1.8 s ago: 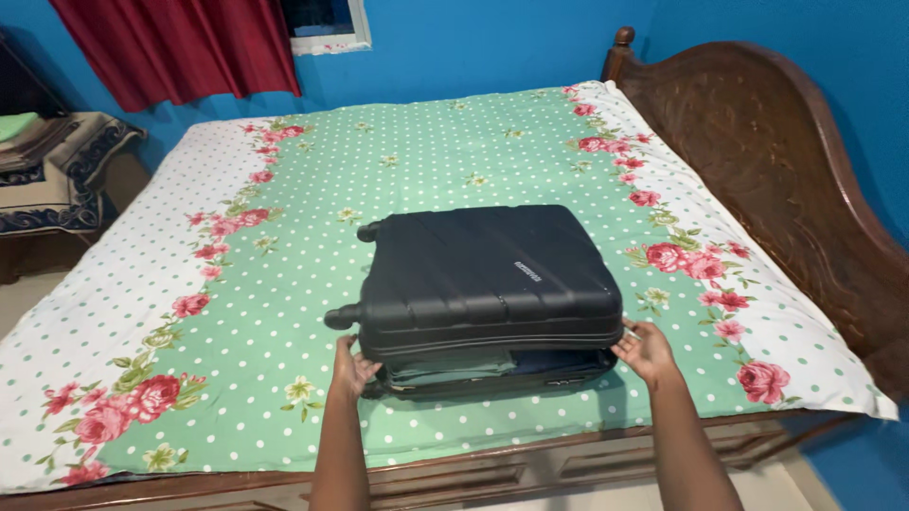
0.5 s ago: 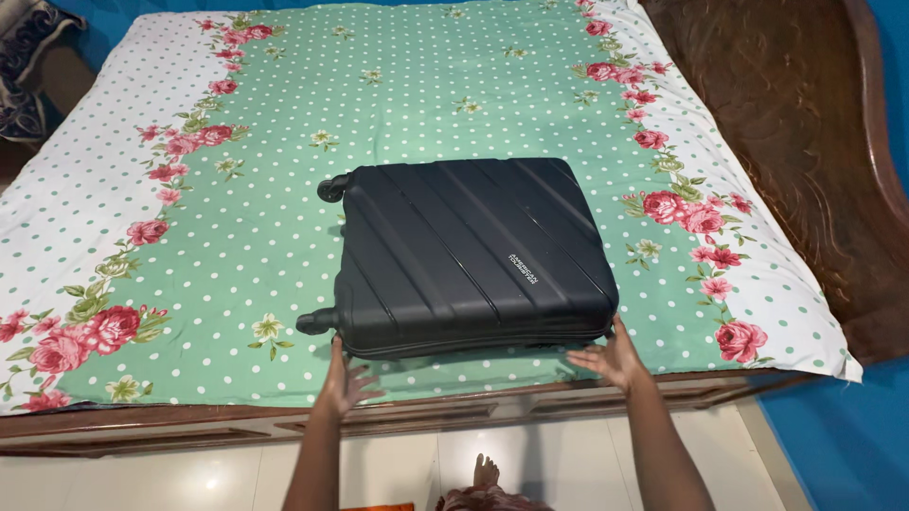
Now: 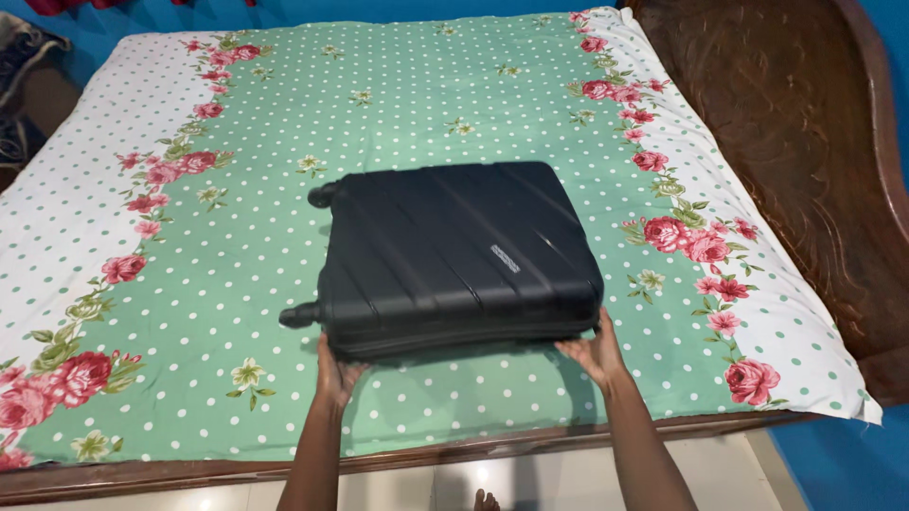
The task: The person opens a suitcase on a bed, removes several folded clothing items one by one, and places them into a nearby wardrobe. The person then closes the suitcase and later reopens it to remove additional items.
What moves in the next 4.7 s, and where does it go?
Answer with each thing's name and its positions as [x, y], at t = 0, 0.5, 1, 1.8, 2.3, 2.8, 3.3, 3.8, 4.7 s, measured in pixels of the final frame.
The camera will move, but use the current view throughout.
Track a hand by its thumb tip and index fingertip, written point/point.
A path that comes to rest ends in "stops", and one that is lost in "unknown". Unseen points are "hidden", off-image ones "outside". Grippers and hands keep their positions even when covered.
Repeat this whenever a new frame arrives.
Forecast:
black hard-shell suitcase: [457, 261] [449, 237] [464, 236] [466, 242] [466, 242] [452, 259] [446, 259] [458, 243] [459, 247]
left hand: [321, 334]/[345, 325] [305, 317]/[323, 324] [290, 245]/[295, 239] [274, 307]/[284, 298] [333, 201]/[332, 194] [320, 216]/[324, 219] [350, 214]/[361, 221] [361, 218]/[370, 220] [321, 236]/[324, 234]
right hand: [604, 308]/[578, 313] [594, 277]/[577, 289] [596, 207]/[581, 222] [633, 272]/[626, 262] [530, 177]/[524, 169] [539, 176]/[530, 181] [519, 192]/[508, 198] [531, 202]/[525, 204] [551, 188]/[548, 191]

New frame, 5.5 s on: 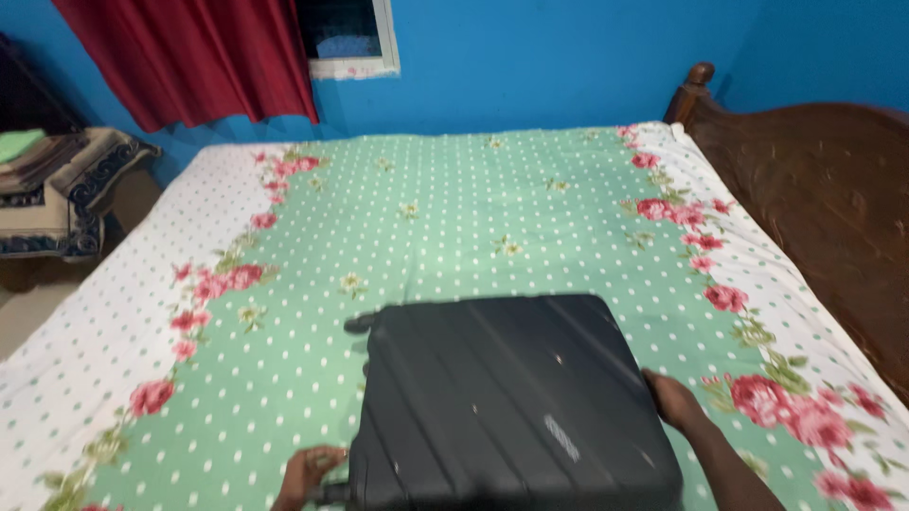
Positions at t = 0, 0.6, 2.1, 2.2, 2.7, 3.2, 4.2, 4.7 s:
black hard-shell suitcase: [508, 405] [492, 420] [482, 413] [485, 411] [480, 407] [483, 406] [478, 429] [478, 429]
left hand: [343, 455]/[351, 443] outside outside outside outside outside outside outside/[343, 504]
right hand: [645, 381]/[638, 374] [674, 457]/[671, 443] outside outside outside outside outside/[582, 501] outside/[593, 503]

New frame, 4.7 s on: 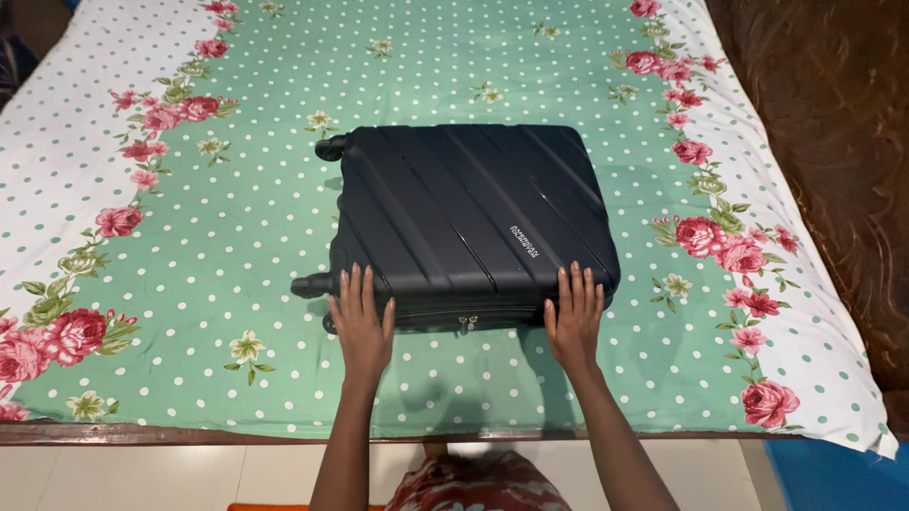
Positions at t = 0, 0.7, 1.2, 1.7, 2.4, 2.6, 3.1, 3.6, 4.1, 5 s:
black hard-shell suitcase: [472, 227] [472, 227] [472, 227] [472, 227] [474, 218] [470, 223] [462, 225] [474, 224] [506, 226] [505, 230]
left hand: [391, 301]/[368, 270] [385, 324]/[369, 291] [420, 365]/[413, 335] [472, 340]/[470, 325] [475, 333]/[475, 335] [471, 336]/[476, 340] [455, 356]/[444, 342] [470, 341]/[467, 345] [397, 368]/[397, 366] [335, 313]/[330, 303]
right hand: [549, 300]/[564, 270] [548, 309]/[565, 279] [499, 345]/[503, 334] [480, 336]/[484, 336] [480, 339]/[483, 348] [480, 342]/[482, 349] [484, 352]/[487, 342] [477, 336]/[477, 343] [579, 348]/[578, 350] [668, 308]/[665, 293]

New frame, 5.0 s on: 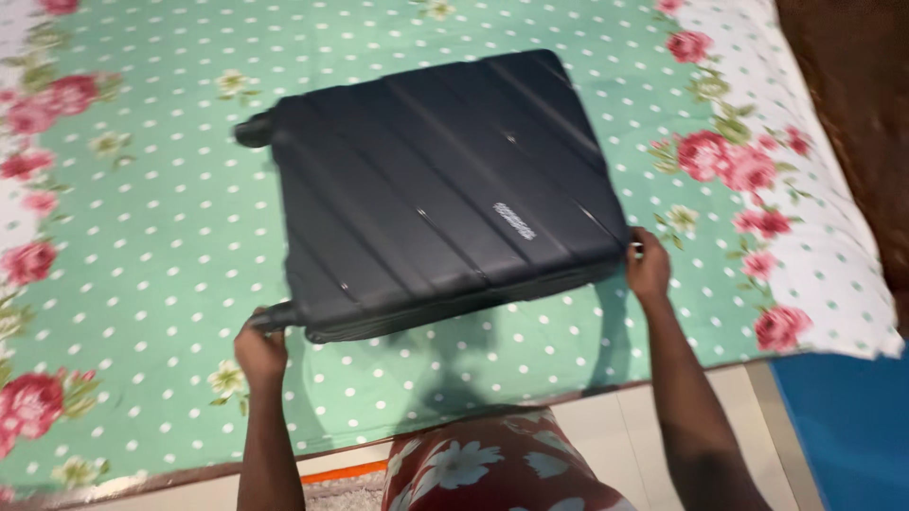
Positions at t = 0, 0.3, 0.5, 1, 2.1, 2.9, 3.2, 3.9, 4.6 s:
black hard-shell suitcase: [447, 196] [455, 198] [446, 196] [433, 199] [429, 208] [436, 219] [432, 243] [423, 262] [430, 276]
left hand: [280, 320]/[272, 311] [282, 276]/[269, 279] [274, 250]/[260, 253] [256, 158]/[248, 166] [241, 187]/[251, 195] [278, 365]/[296, 339] [292, 384]/[303, 360] [277, 396]/[290, 378] [221, 340]/[249, 337]
right hand: [632, 245]/[629, 230] [622, 227]/[622, 213] [608, 199]/[606, 181] [556, 118]/[555, 106] [551, 121]/[546, 119] [622, 273]/[608, 262] [615, 292]/[604, 279] [602, 315]/[612, 282] [640, 238]/[640, 212]

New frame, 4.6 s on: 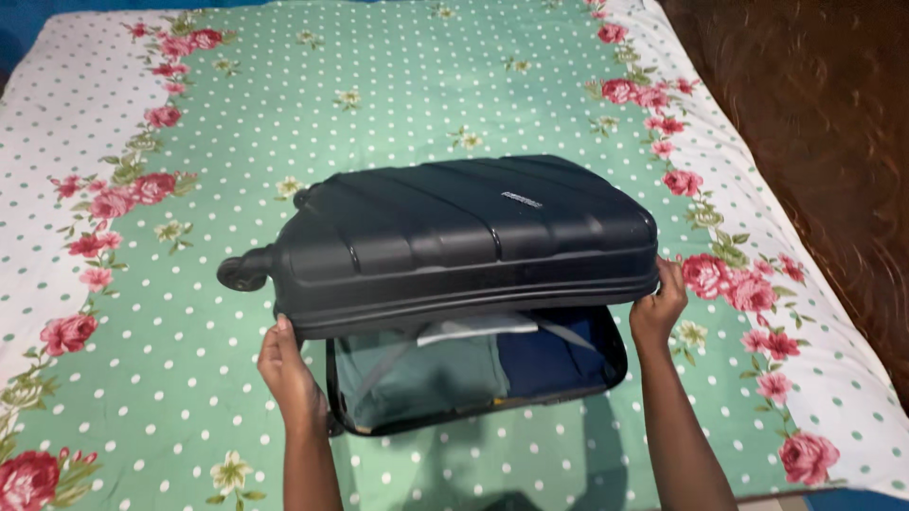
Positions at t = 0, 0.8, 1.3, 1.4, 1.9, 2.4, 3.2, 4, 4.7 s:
black hard-shell suitcase: [466, 291] [492, 218] [476, 203] [472, 207] [474, 228] [469, 211] [482, 196] [488, 206] [488, 204]
left hand: [281, 321]/[303, 324] [313, 162]/[324, 168] [362, 171]/[330, 162] [362, 177]/[349, 179] [375, 183]/[348, 179] [385, 201]/[355, 185] [364, 323]/[355, 333] [352, 335]/[345, 346] [474, 270]/[472, 247]
right hand: [652, 279]/[650, 255] [624, 133]/[623, 140] [586, 96]/[591, 106] [581, 96]/[585, 103] [571, 128]/[576, 124] [552, 183]/[560, 160] [631, 289]/[639, 292] [642, 308]/[647, 316] [494, 263]/[492, 255]

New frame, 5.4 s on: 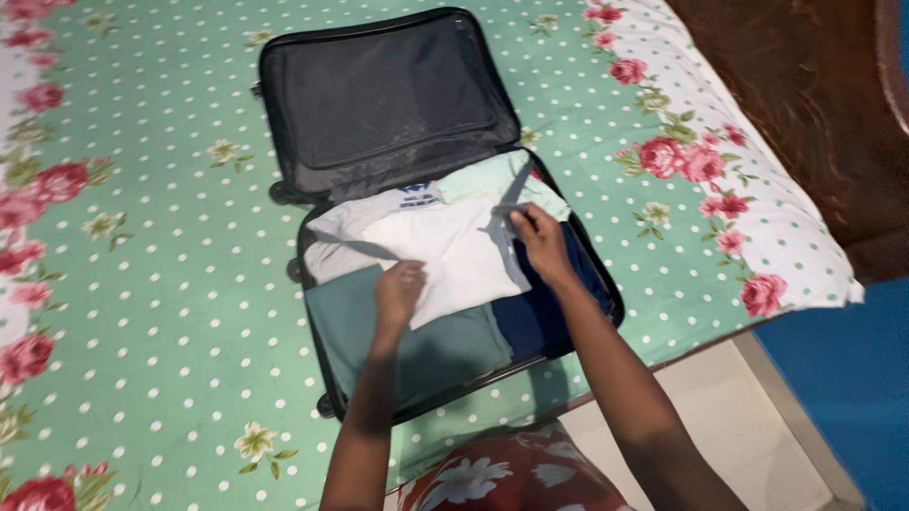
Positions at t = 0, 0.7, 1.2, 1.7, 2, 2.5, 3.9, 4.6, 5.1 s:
folded white garment: [447, 258] [447, 258] [447, 258] [459, 266] [464, 277] [474, 342] [582, 508] outside outside
left hand: [424, 274]/[422, 263] [284, 384]/[267, 378] [336, 363]/[323, 350] [474, 365]/[475, 352] [439, 341]/[479, 322] [404, 367]/[424, 327] [473, 436]/[509, 416] outside outside
right hand: [513, 215]/[511, 218] [632, 216]/[634, 207] [516, 281]/[517, 242] [505, 296]/[468, 280] [508, 307]/[480, 288] [526, 395]/[500, 364] [694, 509]/[645, 467] outside outside

